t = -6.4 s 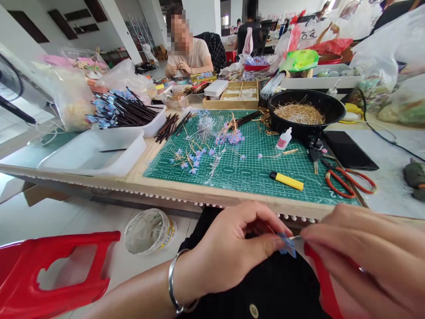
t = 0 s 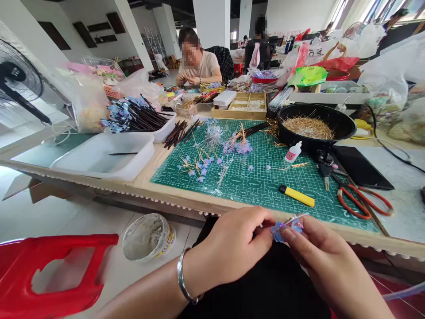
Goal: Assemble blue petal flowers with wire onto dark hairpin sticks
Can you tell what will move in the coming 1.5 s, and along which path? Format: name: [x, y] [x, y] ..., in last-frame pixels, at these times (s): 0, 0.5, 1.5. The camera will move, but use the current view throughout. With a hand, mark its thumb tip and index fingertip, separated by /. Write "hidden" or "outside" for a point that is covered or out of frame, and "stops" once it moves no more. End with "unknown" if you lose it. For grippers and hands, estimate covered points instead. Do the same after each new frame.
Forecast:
blue petal flower sprig: [286, 229] [280, 234] [255, 210]
thin silver wire: [297, 218] [299, 236] hidden
left hand: [271, 233]/[273, 237] [277, 233]/[276, 245] [250, 212]/[245, 217]
right hand: [279, 223]/[280, 238] [293, 230]/[287, 220] [258, 128]/[262, 126]

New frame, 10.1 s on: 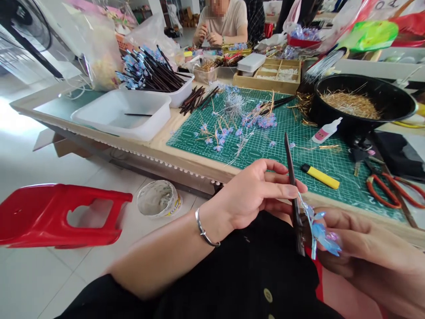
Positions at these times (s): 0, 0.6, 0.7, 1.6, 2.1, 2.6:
blue petal flower sprig: [323, 234] [312, 233] [312, 233] [326, 244] [322, 239] [323, 240]
dark hairpin stick: [294, 197] [294, 197] [294, 197] [302, 198] [303, 198] [306, 199]
left hand: [306, 191]/[283, 174] [309, 197]/[284, 177] [311, 197]/[284, 177] [316, 199]/[295, 180] [319, 203]/[295, 182] [324, 204]/[298, 182]
right hand: [317, 228]/[309, 239] [311, 228]/[303, 240] [311, 227]/[303, 240] [322, 239]/[322, 255] [318, 237]/[318, 251] [321, 241]/[301, 233]

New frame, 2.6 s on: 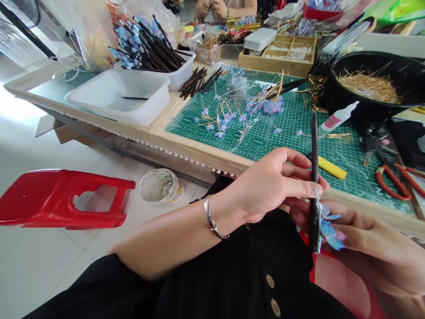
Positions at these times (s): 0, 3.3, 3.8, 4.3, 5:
blue petal flower sprig: [330, 229] outside [409, 202] [382, 223] [349, 250]
dark hairpin stick: [315, 186] outside outside outside [337, 240]
left hand: [336, 191]/[307, 168] [403, 252]/[386, 268] outside/[353, 196] outside/[348, 212] [339, 216]/[358, 228]
right hand: [328, 229]/[304, 221] [409, 255]/[404, 232] [380, 210]/[362, 203] [349, 227]/[336, 216] [349, 251]/[331, 264]

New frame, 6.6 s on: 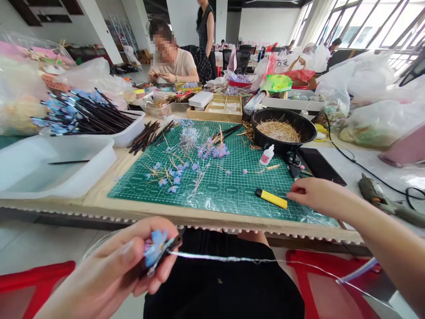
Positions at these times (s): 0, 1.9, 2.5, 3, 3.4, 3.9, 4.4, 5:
blue petal flower sprig: [156, 248] outside outside [268, 272] [258, 243] [269, 257] [263, 255] [274, 294]
dark hairpin stick: [163, 253] hidden outside [257, 287] [255, 260] [261, 269] [257, 265] [217, 293]
thin silver wire: [246, 260] [285, 286] outside [299, 276] [362, 303] outside outside [284, 283]
left hand: [143, 239]/[172, 243] outside/[274, 301] outside/[278, 311] [283, 296]/[270, 277] [276, 259]/[265, 255] [281, 260]/[273, 268] [270, 251]/[266, 261] [262, 305]/[271, 283]

